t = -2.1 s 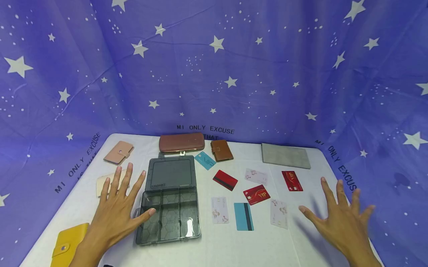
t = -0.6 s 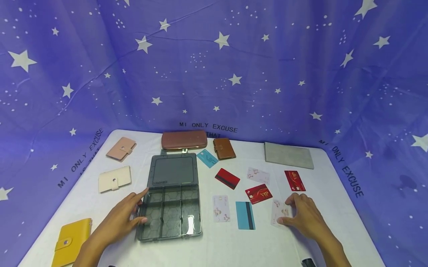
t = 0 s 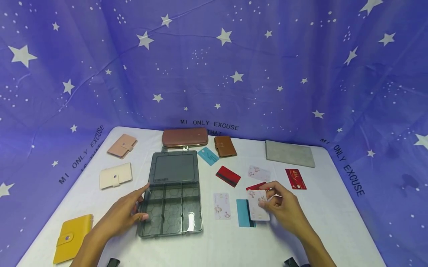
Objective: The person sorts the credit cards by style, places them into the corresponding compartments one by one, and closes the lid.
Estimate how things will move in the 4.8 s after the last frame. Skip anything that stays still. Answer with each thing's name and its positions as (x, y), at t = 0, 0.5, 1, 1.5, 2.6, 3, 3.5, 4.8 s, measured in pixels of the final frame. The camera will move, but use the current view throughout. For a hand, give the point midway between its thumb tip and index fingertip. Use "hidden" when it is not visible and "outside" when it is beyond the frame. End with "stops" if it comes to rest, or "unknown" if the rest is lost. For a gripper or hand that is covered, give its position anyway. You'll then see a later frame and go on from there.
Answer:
white floral card: (258, 205) (208, 209) (191, 216) stops
red VIP card: (296, 179) (296, 179) (296, 179) (296, 179) (295, 178) (292, 179) (289, 182) (181, 210)
right hand: (269, 197) (222, 199) (202, 205) (206, 202) (305, 171) (302, 177) (299, 180) (194, 200)

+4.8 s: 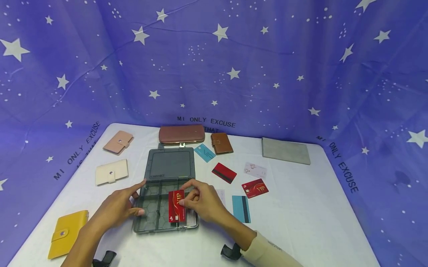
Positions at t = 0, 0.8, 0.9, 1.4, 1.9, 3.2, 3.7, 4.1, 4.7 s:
red VIP card: (177, 206) (168, 214) (168, 214) (168, 214) (168, 214) hidden hidden hidden hidden
red card with black stripe: (224, 173) (224, 173) (221, 170) (221, 174) (216, 176) (169, 215) stops
teal VIP card: (205, 153) (205, 153) (205, 153) (205, 153) (205, 153) (205, 153) (202, 151) (202, 153) (208, 162)
right hand: (190, 196) (215, 173) (222, 170) (229, 172) (226, 164) (198, 173) (211, 150) (213, 152) (218, 154)

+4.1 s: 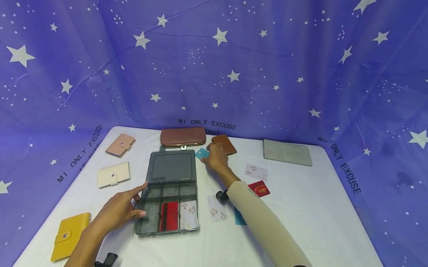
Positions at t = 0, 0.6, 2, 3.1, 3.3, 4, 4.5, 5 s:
teal VIP card: (203, 155) (209, 164) (153, 209) (150, 218) stops
white floral card: (217, 208) (217, 208) (217, 208) (217, 207) (219, 208) (206, 198) (189, 211) (189, 215)
right hand: (214, 154) (219, 156) (166, 197) (224, 203) (229, 204) (218, 190) (200, 203) (205, 202)

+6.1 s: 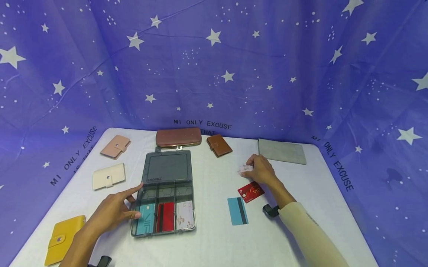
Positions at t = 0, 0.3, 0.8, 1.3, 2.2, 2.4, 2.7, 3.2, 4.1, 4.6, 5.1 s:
white floral card: (247, 171) (233, 168) (201, 193) (184, 215) stops
teal card with black stripe: (237, 211) (237, 211) (237, 211) (237, 211) (235, 210) (235, 211) (227, 210) (191, 205) (146, 219) stops
right hand: (254, 169) (244, 164) (212, 183) (194, 206) (242, 204) (245, 207) (237, 203) (201, 194) (159, 205) (208, 194) (254, 192)

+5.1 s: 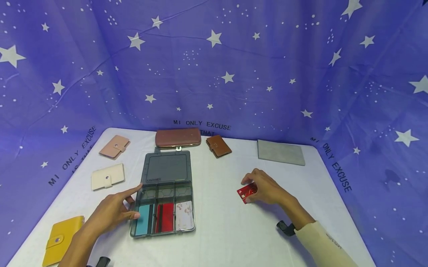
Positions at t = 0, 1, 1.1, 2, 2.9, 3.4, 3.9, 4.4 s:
gray plastic compartment box with lid: (165, 194) (166, 194) (165, 194) (165, 195) (169, 197) (170, 206) stops
red VIP card: (248, 192) (194, 207) (185, 210) (168, 217) (168, 217) hidden hidden hidden
left hand: (151, 201) (151, 200) (151, 200) (149, 201) (149, 191) (153, 193) (166, 211) (169, 214)
right hand: (253, 193) (204, 197) (197, 199) (199, 170) (208, 166) (192, 203) (189, 219) (189, 219)

